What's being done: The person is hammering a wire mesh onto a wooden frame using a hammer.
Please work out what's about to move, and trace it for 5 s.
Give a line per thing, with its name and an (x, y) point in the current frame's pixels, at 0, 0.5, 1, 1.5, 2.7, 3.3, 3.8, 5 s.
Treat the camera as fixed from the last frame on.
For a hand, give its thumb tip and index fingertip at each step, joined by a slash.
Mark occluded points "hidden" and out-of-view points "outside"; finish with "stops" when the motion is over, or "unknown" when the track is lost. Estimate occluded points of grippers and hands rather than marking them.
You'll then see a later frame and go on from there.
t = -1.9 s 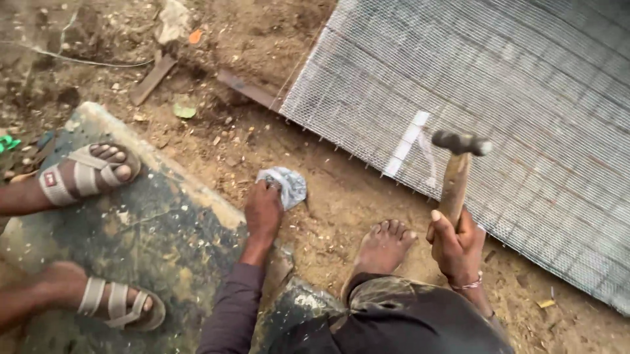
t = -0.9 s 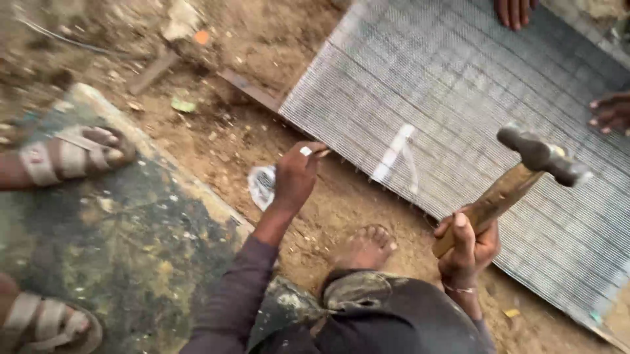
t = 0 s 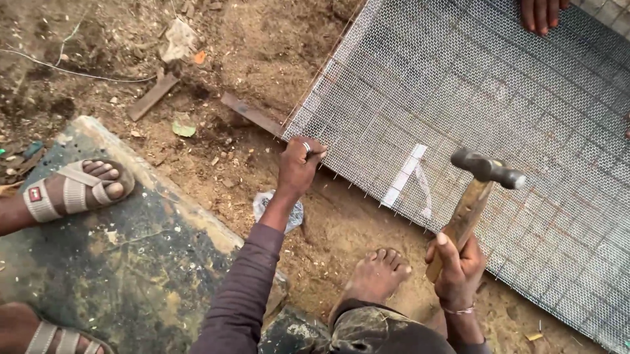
ball-peen hammer with wooden handle: (472, 202) (456, 200) (455, 201) (418, 191) (358, 174) (391, 192) (408, 192) (360, 188)
left hand: (325, 152)/(324, 152) (320, 147)/(320, 147) (328, 152)/(327, 153) (336, 153)/(332, 153) (330, 160)/(315, 123) (324, 154)/(301, 118) (310, 135)/(259, 100) (306, 146)/(278, 118)
right hand: (444, 235)/(441, 235) (432, 236)/(430, 237) (432, 235)/(429, 237) (403, 229)/(404, 228) (357, 208)/(369, 213) (386, 229)/(390, 234) (400, 231)/(402, 240) (350, 218)/(357, 220)

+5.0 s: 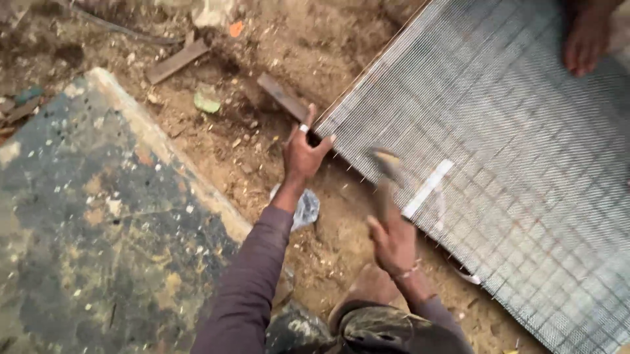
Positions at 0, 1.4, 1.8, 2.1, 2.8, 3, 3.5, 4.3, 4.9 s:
ball-peen hammer with wooden handle: (385, 191) (377, 167) (382, 180) (420, 208) (402, 216) (411, 218) (413, 218) (411, 216) (409, 215)
left hand: (333, 139)/(310, 104) (342, 144)/(308, 109) (340, 143)/(306, 110) (338, 145)/(305, 111) (312, 148)/(298, 133) (296, 199)/(289, 195) (295, 202)/(292, 197) (299, 203)/(288, 200) (326, 160)/(324, 150)
right hand: (372, 219)/(375, 222) (382, 200)/(401, 191) (385, 211)/(398, 215) (389, 234)/(393, 237) (397, 244)/(402, 247) (404, 247)/(408, 255) (408, 250)/(413, 254) (404, 246)/(409, 251) (403, 246)/(406, 252)

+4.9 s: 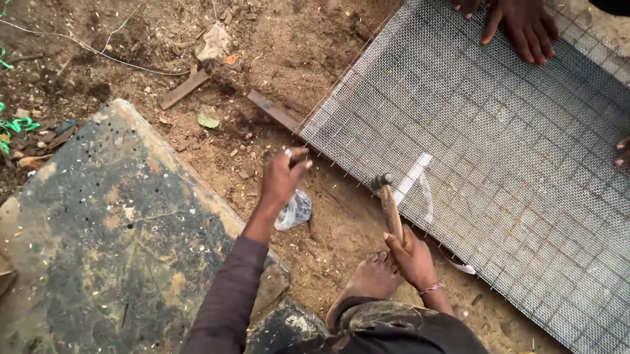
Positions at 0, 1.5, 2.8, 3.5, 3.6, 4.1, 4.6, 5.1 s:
ball-peen hammer with wooden handle: (390, 206) (358, 168) (358, 160) (346, 156) (366, 152) (351, 154) (323, 152) (310, 142)
left hand: (306, 163)/(305, 155) (308, 140)/(303, 125) (294, 127)/(265, 98) (297, 131)/(263, 108) (295, 129)/(262, 107) (293, 132)/(262, 108) (290, 127)/(260, 104) (287, 126)/(260, 104)
right hand: (387, 235)/(393, 242) (355, 200)/(360, 209) (350, 191)/(352, 197) (328, 185)/(333, 192) (332, 186)/(336, 190) (318, 182)/(330, 168) (318, 174)/(327, 182) (309, 165)/(326, 170)

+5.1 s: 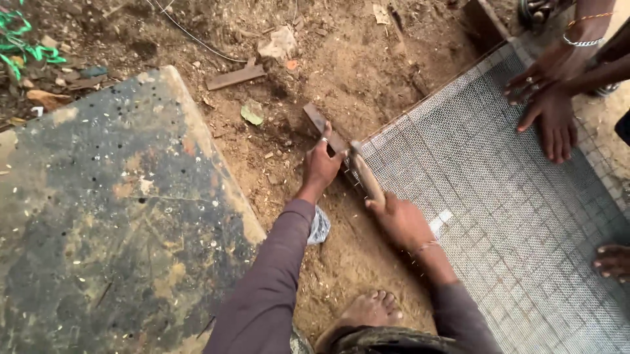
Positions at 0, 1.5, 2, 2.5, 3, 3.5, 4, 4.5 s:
ball-peen hammer with wooden handle: (366, 175) outside outside outside outside outside stops
wire mesh panel on wooden frame: (502, 214) (502, 214) (502, 214) (502, 214) (502, 214) (585, 318) (585, 327) (576, 345)
left hand: (348, 152)/(326, 122) (339, 221)/(335, 222) (331, 236)/(328, 236) (345, 235)/(341, 229) (427, 159)/(410, 137) (431, 169)/(402, 150) (418, 174)/(387, 158) (422, 193)/(395, 177)
right hand: (370, 199)/(379, 208) outside outside unknown

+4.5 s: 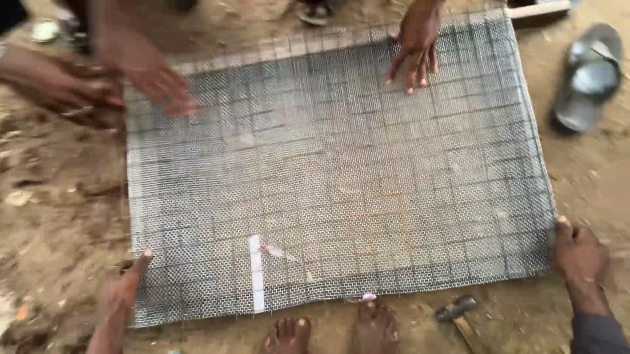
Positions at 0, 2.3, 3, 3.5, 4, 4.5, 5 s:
ball-peen hammer with wooden handle: (466, 329) hidden outside (110, 317) (113, 309) (113, 311) (106, 311)
wire mesh panel on wooden frame: (337, 172) (192, 206) stops
left hand: (148, 250)/(132, 261) (89, 341)/(88, 336) (108, 290)/(104, 288) (112, 291)/(84, 284) (118, 295)/(66, 290) (65, 323)/(14, 334) (74, 317)/(62, 310)

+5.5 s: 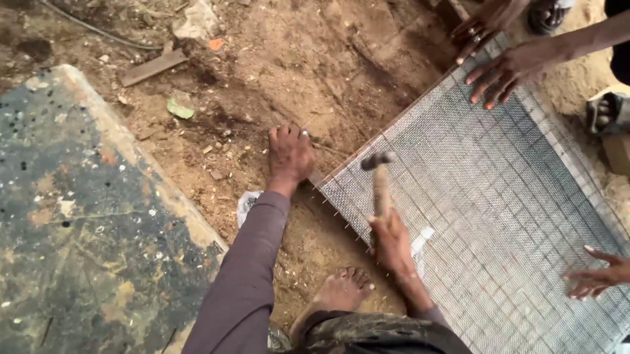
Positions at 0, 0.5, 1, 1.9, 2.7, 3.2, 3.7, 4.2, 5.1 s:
ball-peen hammer with wooden handle: (381, 191) (373, 199) (381, 191) (393, 202) (484, 239) (545, 287) (536, 299) (541, 297) (519, 257)
left hand: (308, 143)/(305, 140) (307, 139)/(304, 142) (308, 139)/(304, 138) (303, 147)/(302, 143) (267, 197)/(266, 192) (265, 205)/(261, 203) (342, 217)/(342, 211) (406, 153)/(404, 148) (408, 131)/(412, 132)
right hand: (378, 218)/(380, 219) (384, 212)/(383, 215) (390, 209)/(385, 212) (374, 238)/(381, 234) (477, 270)/(481, 277) (533, 319)/(535, 328) (532, 335)/(533, 334) (540, 334)/(538, 335) (519, 289)/(514, 298)

